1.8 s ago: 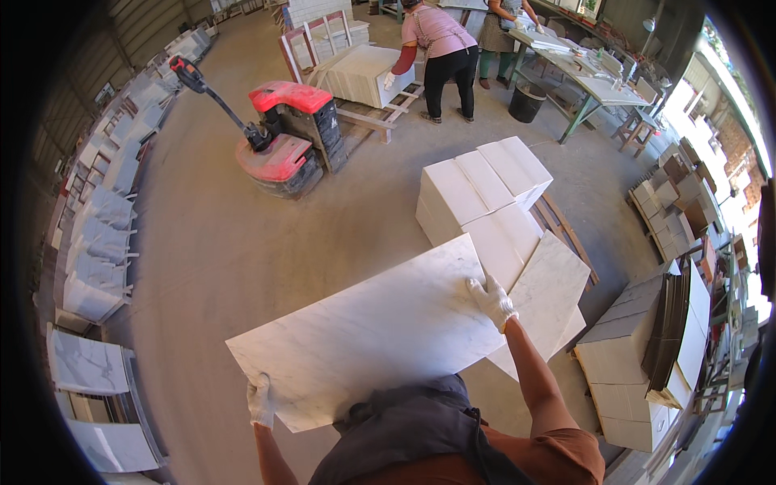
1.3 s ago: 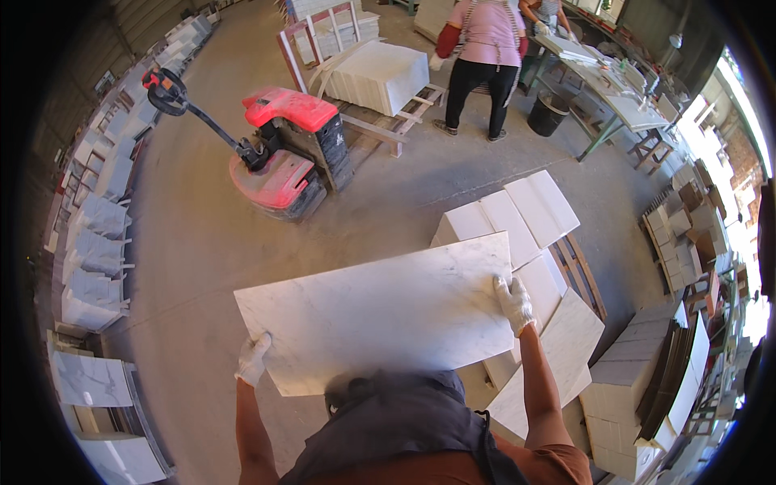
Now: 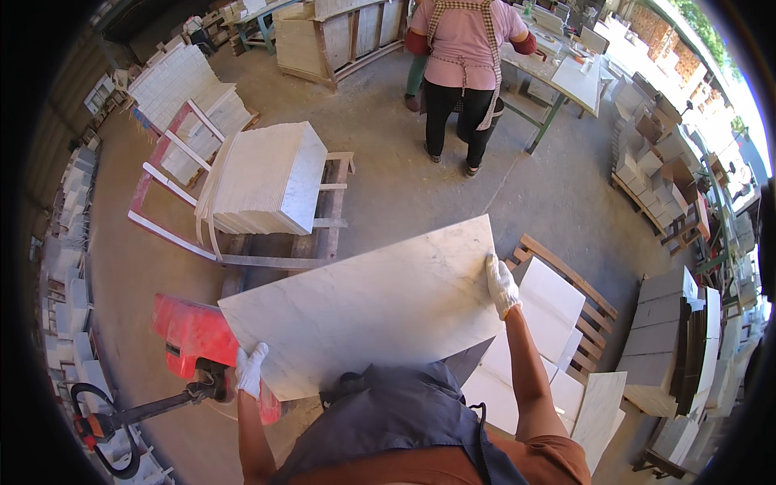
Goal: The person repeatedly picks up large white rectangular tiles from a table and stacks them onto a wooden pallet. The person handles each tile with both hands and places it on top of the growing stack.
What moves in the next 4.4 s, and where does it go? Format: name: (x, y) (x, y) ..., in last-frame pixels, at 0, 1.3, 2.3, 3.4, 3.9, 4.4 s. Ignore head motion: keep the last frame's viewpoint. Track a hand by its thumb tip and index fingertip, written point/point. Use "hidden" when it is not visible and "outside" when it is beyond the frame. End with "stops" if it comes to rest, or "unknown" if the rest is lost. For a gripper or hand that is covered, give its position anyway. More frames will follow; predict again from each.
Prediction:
white marble tile: (370, 306) (312, 138) (321, 178) (314, 187) (303, 182) (309, 184)
left hand: (266, 344)/(255, 337) (279, 192)/(271, 196) (302, 228)/(301, 232) (305, 224)/(307, 234) (282, 219)/(287, 229) (295, 218)/(300, 223)
right hand: (491, 257)/(492, 266) (347, 94)/(349, 93) (332, 138)/(330, 140) (324, 157)/(326, 155) (300, 150)/(306, 159) (308, 155)/(311, 159)

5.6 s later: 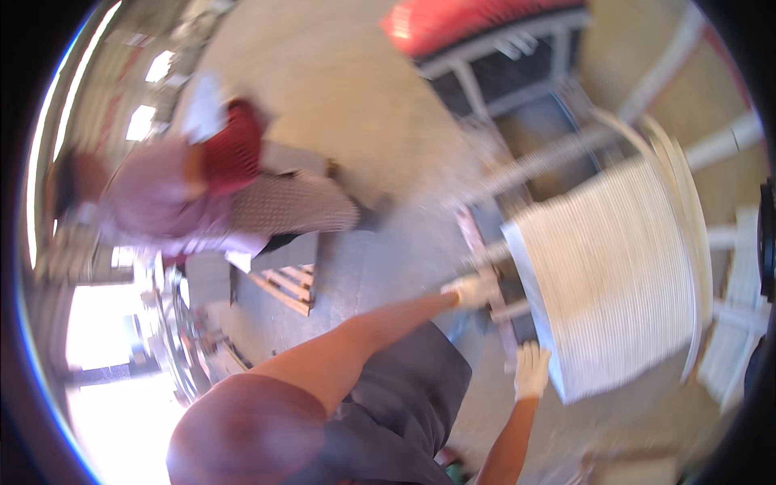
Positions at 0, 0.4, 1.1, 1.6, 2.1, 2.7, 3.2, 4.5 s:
left hand: (487, 297)/(491, 295) (305, 317)/(306, 314) (268, 318)/(276, 317) (258, 250)/(263, 252) (242, 200)/(249, 204) (222, 131)/(229, 135) (217, 109)/(223, 112) (203, 203)/(211, 211)
right hand: (524, 353)/(525, 351) (521, 373)/(521, 372) (392, 289)/(395, 298) (354, 212)/(362, 219) (247, 84)/(254, 87) (260, 59)/(266, 61) (258, 50)/(263, 51) (210, 139)/(217, 135)

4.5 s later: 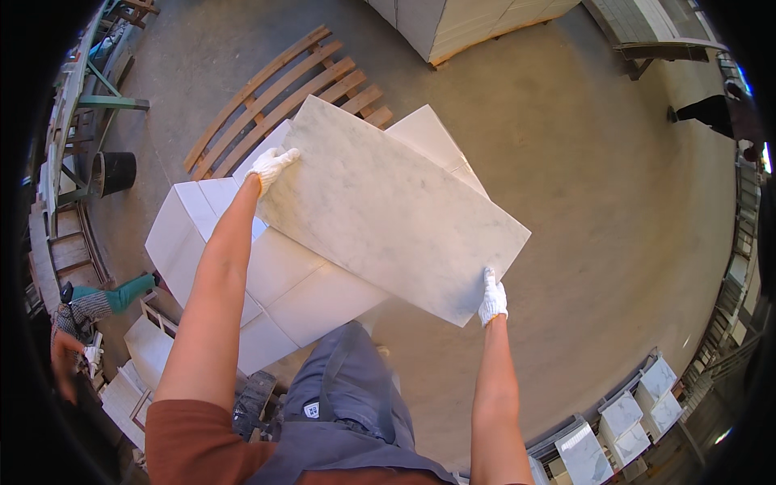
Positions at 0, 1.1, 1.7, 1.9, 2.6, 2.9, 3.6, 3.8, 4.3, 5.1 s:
white marble tile: (388, 212) (324, 422) (271, 459) (259, 463) (209, 446) (195, 437) (178, 424) (174, 423) (170, 418) (167, 416)
left hand: (298, 154)/(282, 156) (272, 467)/(268, 448) outside/(287, 482) outside (241, 483)/(246, 478) (225, 473)/(229, 468) (204, 460)/(209, 455) stops
right hand: (489, 265)/(488, 270) (441, 389)/(455, 372) (243, 433)/(257, 427) (215, 441)/(227, 437) (162, 411)/(166, 399) (151, 401)/(157, 393) (136, 389)/(140, 377) (132, 388)/(136, 379) (130, 378)/(134, 370) (126, 377)/(131, 368)

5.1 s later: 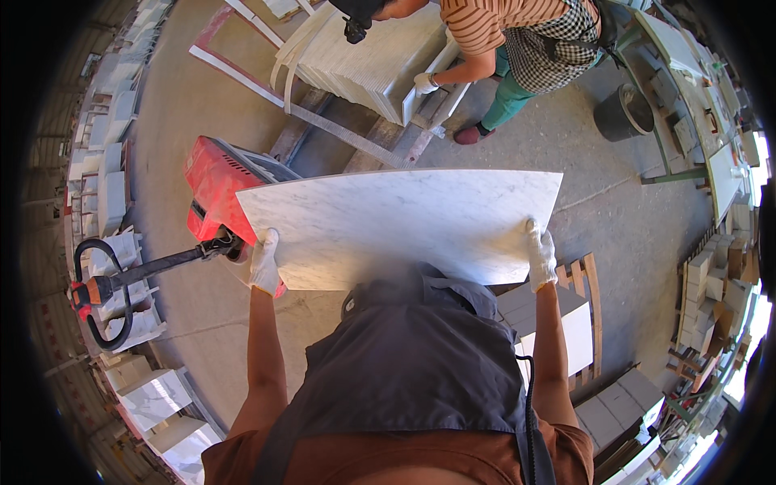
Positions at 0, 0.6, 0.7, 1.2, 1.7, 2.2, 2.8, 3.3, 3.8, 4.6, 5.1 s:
white marble tile: (401, 227) (398, 230) (399, 230) (400, 230) (418, 227) (447, 198) (461, 87) (461, 51) (470, 44) (458, 87) (458, 88)
left hand: (270, 232)/(276, 229) (269, 237)/(272, 231) (269, 238)/(272, 232) (272, 236)/(276, 231) (286, 235)/(290, 230) (319, 220)/(318, 214) (344, 128)/(337, 121) (374, 91)/(363, 89) (417, 68)/(404, 72) (405, 118)/(404, 118) (414, 126)/(413, 128)
right hand: (531, 222)/(528, 229) (529, 225)/(527, 231) (529, 226)/(526, 230) (530, 226)/(527, 230) (547, 223)/(542, 229) (577, 184)/(574, 191) (554, 52)/(562, 60) (538, 21)/(545, 26) (521, 3)/(523, 6) (488, 37)/(485, 37) (480, 34)/(478, 35)

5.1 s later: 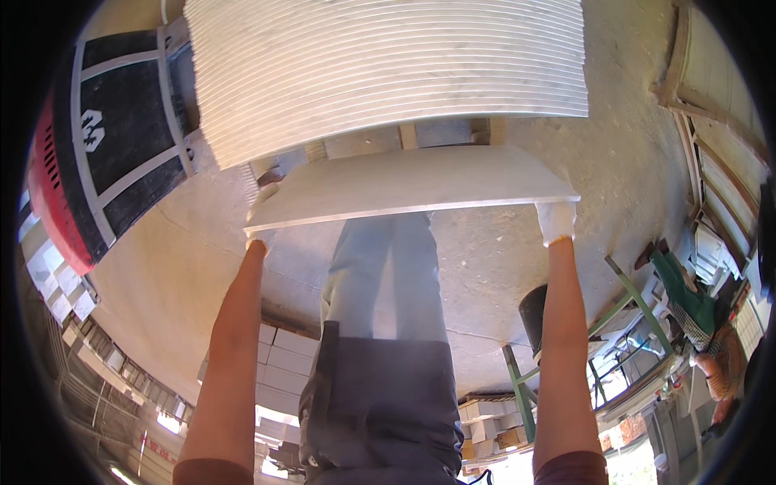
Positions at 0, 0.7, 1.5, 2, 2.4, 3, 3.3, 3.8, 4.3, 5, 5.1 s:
white marble tile: (410, 184) (406, 201) (406, 169) (402, 169) (397, 138) (426, 156) stops
left hand: (276, 196)/(280, 188) (296, 236)/(299, 228) (285, 201)/(286, 192) (276, 199)/(282, 192) (232, 167)/(269, 162) (641, 412)/(641, 369) (647, 425)/(654, 388) (514, 344)/(494, 333) (663, 366)/(665, 348) (647, 412)/(649, 405) (646, 408)/(648, 401)
right hand: (550, 181)/(550, 169) (502, 217)/(502, 206) (515, 164)/(512, 158) (512, 161)/(509, 156) (520, 161)/(497, 145) (301, 436)/(285, 413) outside/(397, 483) (519, 434)/(520, 429) (595, 426)/(592, 429) (625, 416)/(628, 414) (628, 420)/(629, 421)

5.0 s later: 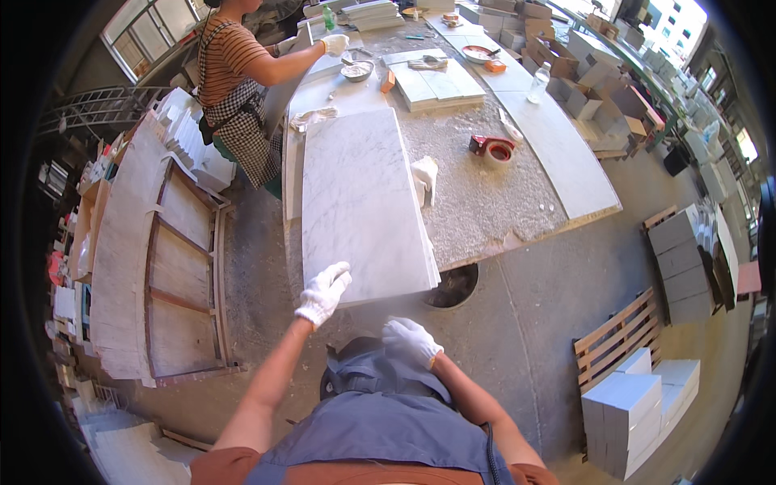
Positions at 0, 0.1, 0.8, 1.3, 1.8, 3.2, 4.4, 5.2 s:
white marble tile with grey veins: (361, 201) (361, 201) (365, 206) (365, 202) (367, 218) (369, 253) (455, 421) outside
left hand: (349, 278)/(345, 266) (351, 258)/(346, 243) (350, 127)/(337, 116) (347, 127)/(333, 114) (333, 135)/(317, 124) (305, 172)/(298, 179) (430, 283)/(428, 258) outside
right hand: (392, 324)/(387, 327) (390, 316)/(387, 322) (361, 292)/(362, 324) (362, 289)/(360, 322) (382, 296)/(377, 324) (455, 308)/(452, 325) (481, 484)/(477, 483) outside

